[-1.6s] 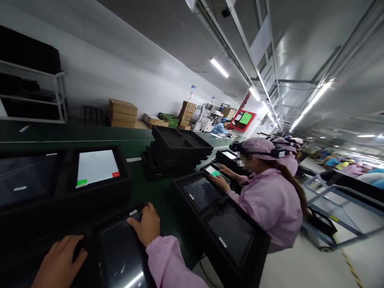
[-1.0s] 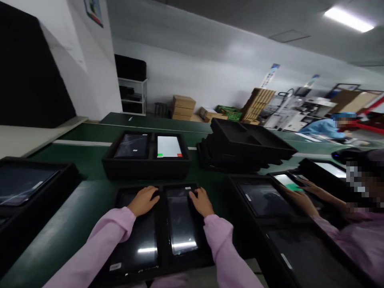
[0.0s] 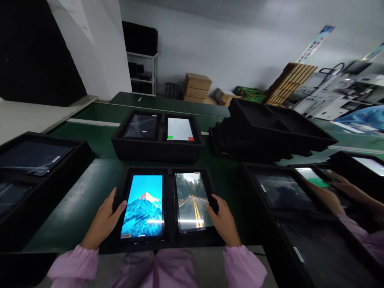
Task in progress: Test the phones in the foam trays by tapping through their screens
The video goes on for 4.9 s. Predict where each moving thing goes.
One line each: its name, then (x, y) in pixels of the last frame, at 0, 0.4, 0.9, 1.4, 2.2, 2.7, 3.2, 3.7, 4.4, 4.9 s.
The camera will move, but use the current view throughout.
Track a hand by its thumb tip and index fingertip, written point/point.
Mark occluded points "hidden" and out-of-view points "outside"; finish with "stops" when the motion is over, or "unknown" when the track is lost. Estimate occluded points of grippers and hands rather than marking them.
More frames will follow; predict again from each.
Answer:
left hand: (124, 199)/(114, 187) (127, 223)/(115, 197) (131, 231)/(120, 200) (131, 220)/(118, 200) (122, 220)/(115, 203) (146, 230)/(148, 211) (150, 227)/(152, 211) (147, 227)/(145, 208) (150, 227)/(149, 211) (132, 194)/(132, 184)
right hand: (208, 202)/(211, 194) (207, 218)/(212, 201) (206, 227)/(213, 203) (203, 211)/(213, 203) (206, 211)/(211, 201) (196, 212)/(196, 203) (200, 211)/(199, 203) (190, 218)/(189, 205) (186, 224)/(181, 210) (204, 189)/(202, 181)

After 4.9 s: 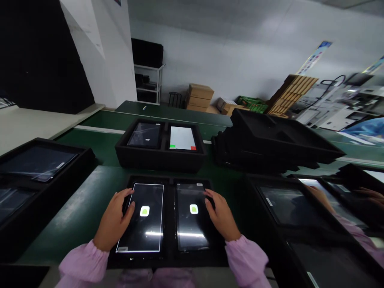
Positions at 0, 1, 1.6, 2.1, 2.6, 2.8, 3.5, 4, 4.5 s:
left hand: (133, 205)/(134, 193) (129, 203)/(134, 194) (125, 200)/(129, 190) (121, 204)/(131, 193) (128, 207)/(138, 196) (132, 206)/(139, 193) (134, 205)/(139, 190) (131, 201)/(136, 191) (128, 205)/(136, 199)

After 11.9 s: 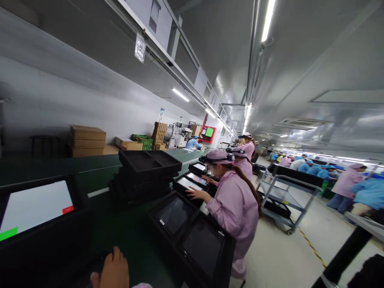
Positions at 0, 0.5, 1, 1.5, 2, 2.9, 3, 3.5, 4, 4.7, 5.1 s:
black foam tray with two tablets: (78, 276) (78, 276) outside outside outside outside stops
right hand: (88, 278)/(97, 260) outside/(101, 267) outside outside outside outside outside outside outside outside outside

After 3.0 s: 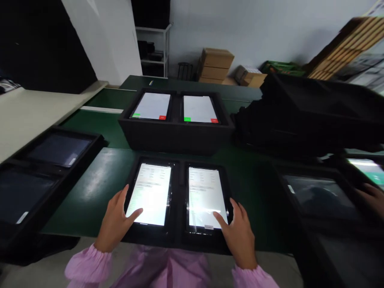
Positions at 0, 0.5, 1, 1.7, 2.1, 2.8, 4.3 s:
left hand: (139, 206)/(126, 185) (140, 204)/(127, 186) (130, 206)/(123, 191) (153, 215)/(154, 200) (154, 215)/(157, 201) (150, 215)/(151, 201) (134, 178)/(135, 170)
right hand: (219, 210)/(232, 200) (218, 208)/(229, 200) (222, 212)/(228, 201) (205, 213)/(203, 203) (209, 213)/(210, 202) (206, 214)/(208, 202) (218, 184)/(214, 176)

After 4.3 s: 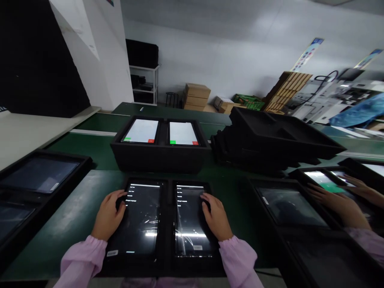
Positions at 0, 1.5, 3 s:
left hand: (123, 201)/(125, 192) (121, 202)/(119, 188) (130, 205)/(133, 191)
right hand: (204, 202)/(201, 194) (212, 205)/(208, 198) (202, 206)/(201, 195)

